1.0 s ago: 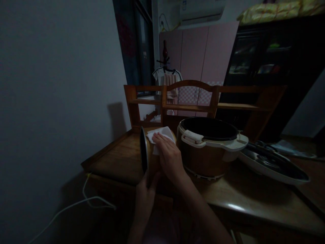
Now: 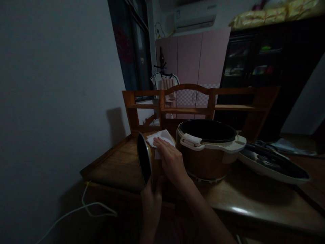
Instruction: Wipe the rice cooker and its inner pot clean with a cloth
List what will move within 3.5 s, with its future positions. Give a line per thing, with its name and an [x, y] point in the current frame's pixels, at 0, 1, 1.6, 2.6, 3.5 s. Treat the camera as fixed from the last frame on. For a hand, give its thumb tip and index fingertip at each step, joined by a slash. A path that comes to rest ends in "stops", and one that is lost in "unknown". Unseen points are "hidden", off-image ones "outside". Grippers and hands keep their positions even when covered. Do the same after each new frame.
golden inner pot: [155, 159] [155, 159] [154, 157] [154, 147] [154, 153]
white cloth: [160, 142] [160, 140] [160, 139] [155, 157] [172, 160]
left hand: [162, 176]/[159, 169] [161, 175]/[159, 168] [161, 174]/[162, 172] [141, 154]/[147, 162] [148, 166]/[149, 170]
right hand: [161, 150]/[153, 143] [161, 148]/[152, 142] [160, 148]/[151, 141] [156, 168]/[145, 162] [177, 170]/[172, 157]

